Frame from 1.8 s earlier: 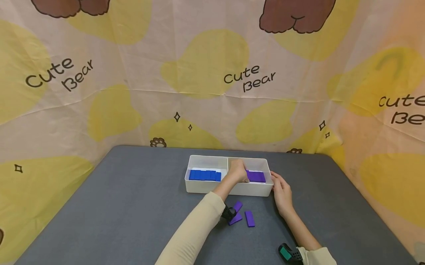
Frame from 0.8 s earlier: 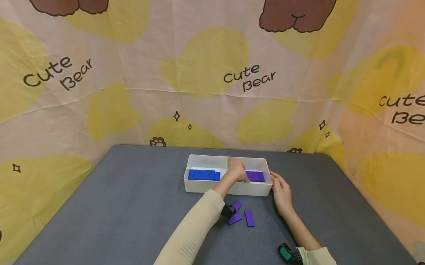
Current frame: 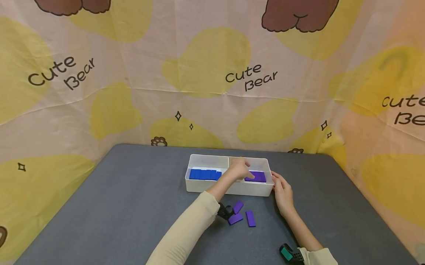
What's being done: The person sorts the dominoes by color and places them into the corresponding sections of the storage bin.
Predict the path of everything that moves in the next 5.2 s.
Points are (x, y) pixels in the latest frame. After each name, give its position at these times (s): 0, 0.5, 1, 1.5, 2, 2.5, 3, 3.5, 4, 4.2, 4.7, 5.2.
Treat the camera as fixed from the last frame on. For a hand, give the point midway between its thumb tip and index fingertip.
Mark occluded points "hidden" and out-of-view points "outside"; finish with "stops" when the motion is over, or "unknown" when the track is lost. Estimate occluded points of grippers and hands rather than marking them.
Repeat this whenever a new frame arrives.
left hand: (249, 173) (251, 172) (251, 177) (247, 193) (245, 194) (241, 201) (236, 208) (235, 210) (235, 211) (234, 211) (233, 212) (234, 208)

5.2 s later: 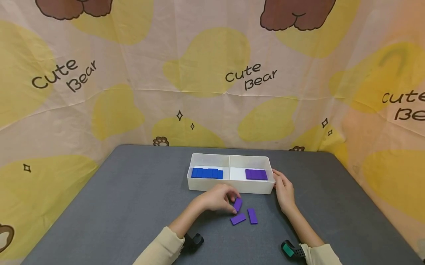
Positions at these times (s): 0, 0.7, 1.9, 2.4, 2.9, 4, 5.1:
purple domino: (237, 205) (241, 193) (238, 169) (241, 171) (242, 172) stops
left hand: (236, 207) (240, 195) (237, 171) (239, 173) (241, 175) (241, 174) (243, 171)

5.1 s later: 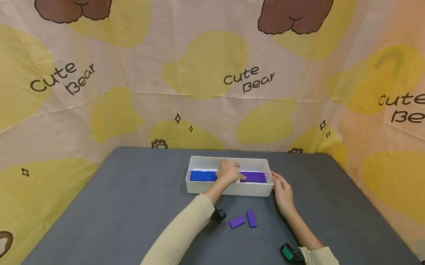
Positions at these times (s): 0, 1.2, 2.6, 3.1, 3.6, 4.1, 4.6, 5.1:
purple domino: (237, 222) (237, 222) (239, 222) (238, 222) (237, 223) (239, 215) (239, 204) (241, 188)
left hand: (241, 173) (236, 178) (237, 224) (235, 225) (234, 225) (236, 216) (237, 206) (239, 190)

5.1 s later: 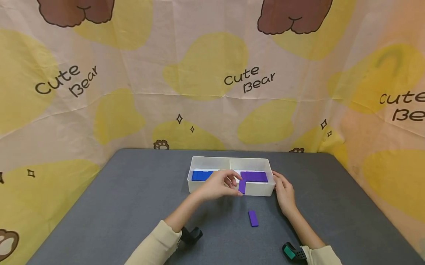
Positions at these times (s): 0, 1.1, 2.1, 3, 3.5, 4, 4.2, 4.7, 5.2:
purple domino: (242, 187) (240, 170) (239, 172) stops
left hand: (239, 189) (238, 171) (237, 174) (237, 177) (237, 177) (237, 176) (236, 176) (232, 173) (236, 173)

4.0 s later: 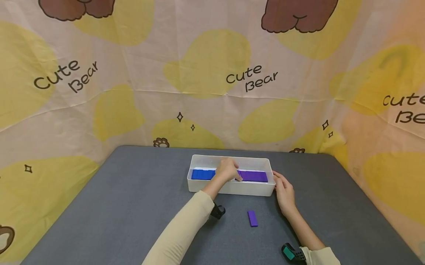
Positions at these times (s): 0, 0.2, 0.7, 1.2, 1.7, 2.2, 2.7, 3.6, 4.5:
left hand: (238, 175) (236, 175) (232, 173) (236, 173) (239, 170) (249, 179) (255, 205) (252, 220) (253, 217)

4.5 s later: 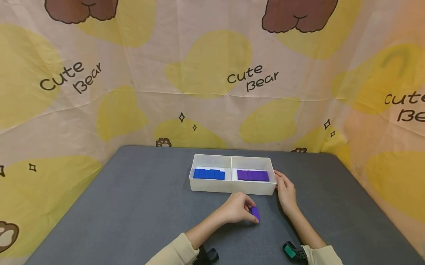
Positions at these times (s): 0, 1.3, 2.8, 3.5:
purple domino: (256, 213) (248, 191) (238, 169) (234, 175)
left hand: (255, 216) (247, 192) (237, 171) (234, 171)

